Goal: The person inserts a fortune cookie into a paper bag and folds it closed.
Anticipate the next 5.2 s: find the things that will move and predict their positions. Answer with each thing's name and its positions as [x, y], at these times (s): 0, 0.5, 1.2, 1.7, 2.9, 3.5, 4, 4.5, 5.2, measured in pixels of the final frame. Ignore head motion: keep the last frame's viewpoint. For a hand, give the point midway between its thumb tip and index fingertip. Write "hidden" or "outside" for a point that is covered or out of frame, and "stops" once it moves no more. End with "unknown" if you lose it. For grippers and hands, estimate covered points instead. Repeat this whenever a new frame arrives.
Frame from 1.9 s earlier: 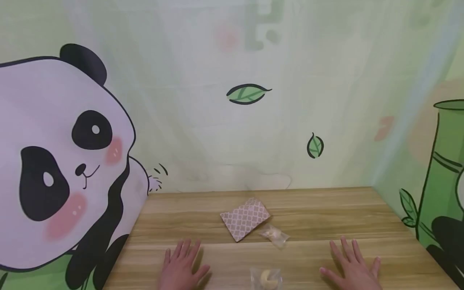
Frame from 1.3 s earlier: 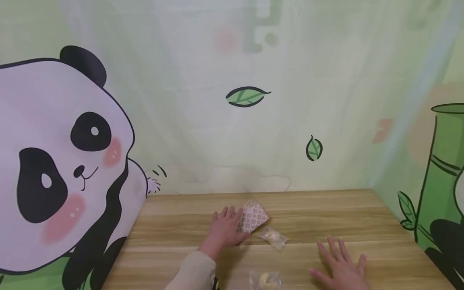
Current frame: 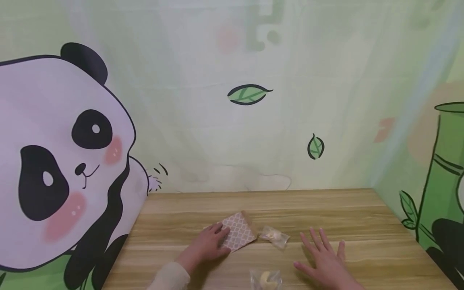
patterned brown paper bag: [232, 234] [214, 255] [213, 262] stops
left hand: [227, 232] [208, 253] [219, 252] [219, 255] [220, 253] [217, 252] [214, 252] [216, 253] [221, 251]
right hand: [289, 241] [282, 239] [258, 236] [229, 240] [226, 250] [226, 250] [226, 248] [227, 248] [239, 242]

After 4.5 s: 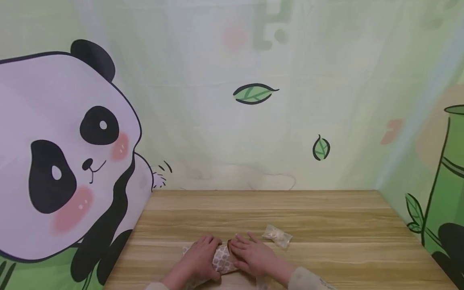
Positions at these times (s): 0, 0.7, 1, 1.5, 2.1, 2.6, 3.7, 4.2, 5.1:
fortune cookie in clear wrapper: [272, 282] [272, 282] [272, 282] [272, 282] [269, 283] [262, 269] [243, 252] stops
left hand: [219, 251] [223, 249] [224, 249] [224, 250] [225, 249] [226, 250] [229, 252] stops
right hand: [230, 246] [241, 240] [259, 243] [263, 260] [265, 273] [261, 256] [243, 241] [244, 239] [241, 241]

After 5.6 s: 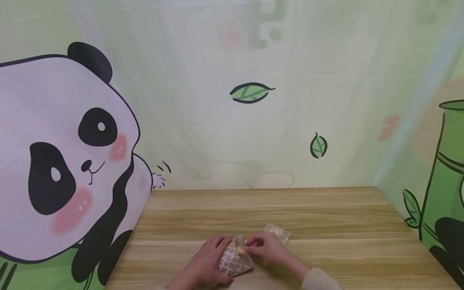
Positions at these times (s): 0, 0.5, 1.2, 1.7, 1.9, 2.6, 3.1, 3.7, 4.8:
fortune cookie in clear wrapper: [277, 233] [277, 233] [277, 233] [277, 233] [277, 229] [280, 227] [281, 238] [285, 248] [284, 254]
right hand: [242, 241] [240, 245] [238, 243] [261, 226] [269, 218] [274, 218] [275, 229] [280, 230] [276, 242]

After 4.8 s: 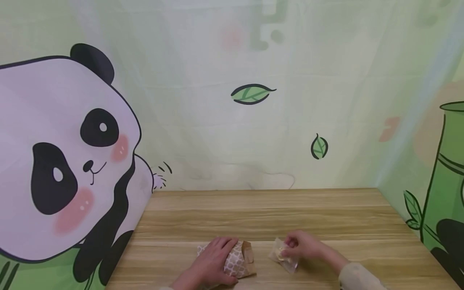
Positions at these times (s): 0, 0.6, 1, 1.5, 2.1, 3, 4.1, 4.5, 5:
patterned brown paper bag: [230, 262] [233, 262] [234, 263] [234, 264] [234, 262] [235, 262] [237, 257] [244, 253] [250, 256]
fortune cookie in clear wrapper: [284, 255] [263, 255] [256, 252] [254, 253] [250, 258] hidden hidden hidden hidden
left hand: [235, 250] [238, 251] [239, 252] [241, 252] [239, 251] [241, 251] [243, 246] [244, 238] [237, 226]
right hand: [276, 243] [258, 240] [253, 240] [250, 238] [248, 246] [250, 246] [256, 238] [254, 235] [259, 224]

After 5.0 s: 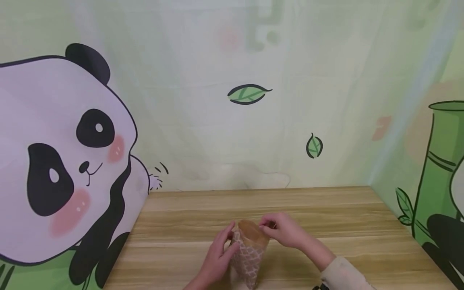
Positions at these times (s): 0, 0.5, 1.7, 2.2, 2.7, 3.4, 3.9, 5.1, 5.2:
patterned brown paper bag: [248, 255] [250, 257] [249, 261] [251, 260] [251, 259] [253, 260] [255, 263] stops
left hand: [234, 225] [241, 228] [241, 234] [240, 234] [240, 231] [237, 234] [239, 232] [237, 236] [237, 236]
right hand: [256, 223] [253, 224] [255, 225] [258, 226] [258, 237] [263, 234] [263, 234] [262, 238] [262, 239]

